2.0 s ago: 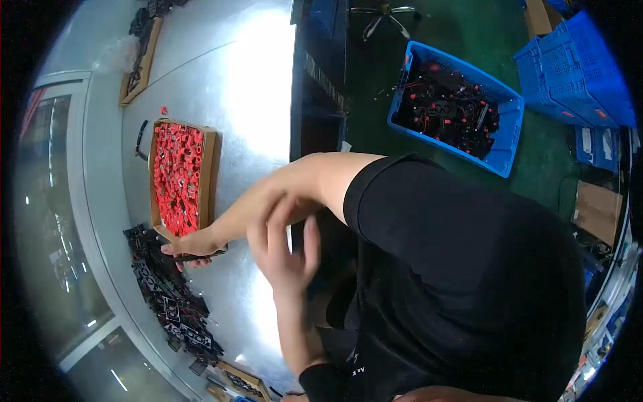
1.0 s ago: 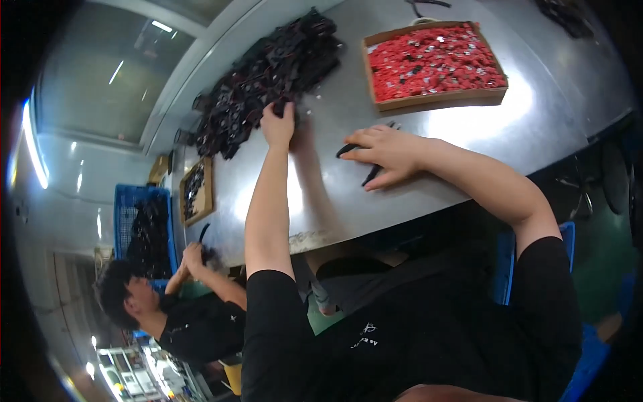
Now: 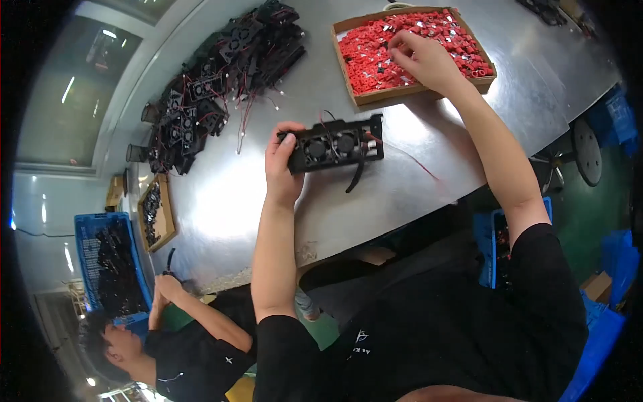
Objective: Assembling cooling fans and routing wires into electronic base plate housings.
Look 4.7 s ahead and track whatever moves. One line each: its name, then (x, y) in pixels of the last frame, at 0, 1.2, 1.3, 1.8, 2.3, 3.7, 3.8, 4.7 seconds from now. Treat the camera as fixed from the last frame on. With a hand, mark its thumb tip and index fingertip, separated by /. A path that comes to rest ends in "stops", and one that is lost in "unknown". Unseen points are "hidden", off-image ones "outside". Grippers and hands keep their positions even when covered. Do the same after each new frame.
black dual-fan housing with wires: (334, 145) (324, 143) (325, 145) (340, 147) (348, 151) (304, 186) (302, 191) (345, 162)
red terminal connector with metal pins: (390, 44) (359, 111) (357, 114) (361, 118) (356, 122) (317, 169) (315, 172) (349, 156)
left hand: (284, 137)/(298, 127) (320, 141)/(332, 117) (304, 143)/(331, 120) (338, 152)/(322, 109) (352, 162)/(322, 110) (326, 172)/(328, 156) (327, 182)/(329, 165) (364, 182)/(340, 140)
right hand: (392, 54)/(393, 48) (359, 120)/(354, 102) (359, 125)/(352, 105) (362, 133)/(358, 113) (356, 131)/(362, 119) (359, 126)/(341, 110) (356, 132)/(341, 119) (350, 108)/(365, 133)

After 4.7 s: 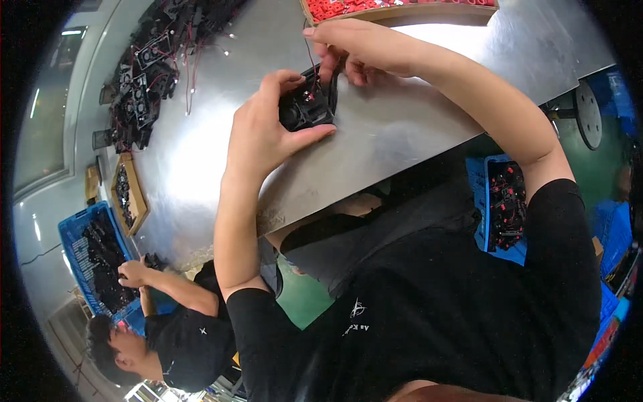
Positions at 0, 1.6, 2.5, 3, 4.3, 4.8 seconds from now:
red terminal connector with metal pins: (309, 96) (308, 102) (321, 91) hidden (316, 90) (317, 89)
small red square plastic plate: hidden hidden outside (362, 60) stops
left hand: (331, 126)/(296, 78) (317, 121)/(294, 95) (306, 120)/(311, 78) (299, 119)/(319, 88) (316, 125)/(303, 94) (316, 125)/(302, 94)
right hand: (303, 37)/(328, 66) (361, 188)/(350, 182) outside (367, 56)/(371, 48) (379, 56)/(364, 46) (374, 60)/(364, 48)

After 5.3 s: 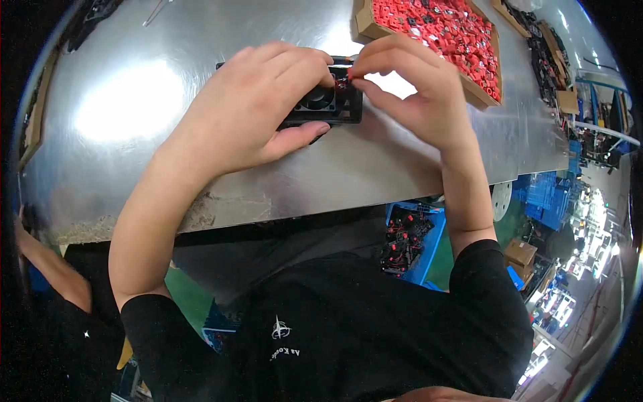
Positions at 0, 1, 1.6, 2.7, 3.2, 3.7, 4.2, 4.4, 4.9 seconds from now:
black-handled cutting pliers: (351, 63) (351, 63) (386, 87) (369, 35) (372, 34) (365, 35) (376, 27) (383, 33) (371, 28)
black dual-fan housing with wires: (311, 96) (312, 104) (307, 108) (326, 77) (325, 74) (324, 73) (315, 67) (322, 67) (323, 67)
small red square plastic plate: (351, 74) (337, 94) (336, 100) (342, 58) (341, 57) (340, 57) (333, 52) (340, 52) (339, 52)
left hand: (310, 123)/(319, 81) (304, 125)/(315, 81) (299, 136)/(314, 95) (321, 92)/(325, 48) (322, 92)/(325, 47) (327, 90)/(325, 43) (320, 84)/(318, 37) stops
right hand: (367, 81)/(361, 68) (378, 79)/(345, 34) (380, 106)/(370, 57) outside outside outside outside (508, 5)/outside outside

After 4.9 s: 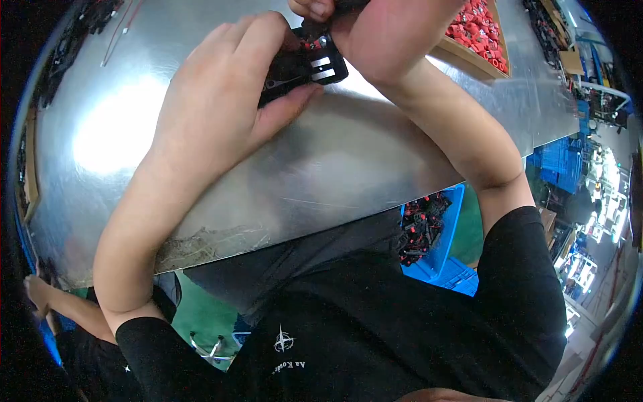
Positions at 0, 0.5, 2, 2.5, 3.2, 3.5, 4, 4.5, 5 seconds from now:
black-handled cutting pliers: (337, 10) (337, 10) (391, 9) (389, 8) (421, 57) (426, 63) (417, 60) (435, 56) (431, 58)
black dual-fan housing with wires: (297, 66) (297, 65) (289, 69) (290, 82) (309, 96) (314, 93) (310, 94) (314, 89) (325, 94)
small red square plastic plate: (313, 44) (313, 44) (321, 63) (322, 81) (337, 79) (342, 75) (338, 76) (344, 74) (353, 83)
left hand: (294, 86)/(284, 29) (302, 86)/(284, 31) (294, 113)/(278, 39) (301, 123)/(292, 47) (314, 129)/(304, 51) (318, 125)/(307, 47) (316, 124)/(307, 43) (315, 117)/(314, 42) (310, 125)/(321, 51)

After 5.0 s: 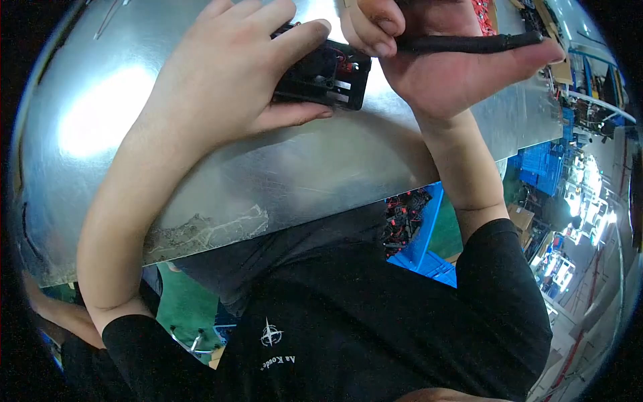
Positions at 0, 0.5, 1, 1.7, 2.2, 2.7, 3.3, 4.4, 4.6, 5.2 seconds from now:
black-handled cutting pliers: (427, 44) (446, 51) (434, 38) (430, 39) (416, 38) (419, 35) (437, 20) outside outside (416, 64)
black dual-fan housing with wires: (316, 73) (319, 81) (319, 89) (311, 55) (313, 58) (318, 51) (306, 67) (244, 12) (278, 54) (321, 82)
small red square plastic plate: (346, 64) hidden hidden (341, 42) (340, 44) (342, 38) (338, 60) (213, 46) (242, 74) (306, 87)
left hand: (298, 104)/(317, 31) (282, 109)/(318, 44) (293, 110)/(325, 51) (316, 83)/(314, 18) (316, 83)/(309, 23) (316, 79)/(305, 20) (304, 86)/(316, 21) (229, 53)/(198, 7) (259, 98)/(252, 15) (321, 107)/(327, 37)
right hand: (557, 58)/outside (560, 51)/(397, 36) (560, 51)/(417, 99) (566, 74)/outside (527, 75)/outside (492, 118)/(418, 11) (560, 51)/outside outside unknown

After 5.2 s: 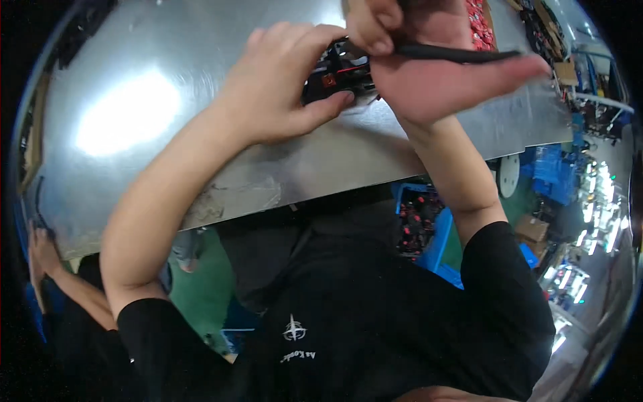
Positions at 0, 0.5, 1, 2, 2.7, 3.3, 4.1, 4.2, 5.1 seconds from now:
black-handled cutting pliers: (417, 50) (388, 55) (384, 54) (342, 22) (275, 26) (325, 76) (284, 120) (303, 107) (359, 58)
black dual-fan housing with wires: (342, 76) (335, 78) (338, 72) (342, 94) (327, 99) (303, 95) (283, 101) (293, 93) (340, 78)
small red square plastic plate: (329, 80) (332, 79) (335, 77) (315, 89) (304, 95) (292, 102) (280, 111) (285, 107) (308, 75)
left hand: (341, 99)/(346, 38) (338, 96)/(339, 69) (340, 90)/(308, 53) (320, 109)/(300, 59) (308, 118)/(291, 76) (300, 119)/(255, 83) (289, 131)/(238, 97) (292, 127)/(240, 93) (297, 99)/(313, 22)
right hand: (561, 71)/outside (552, 55)/outside (555, 31)/outside outside/(314, 53) outside/(309, 83) (512, 169)/(286, 12) (469, 257)/(240, 102) (506, 240)/(252, 65) (338, 86)/(341, 36)

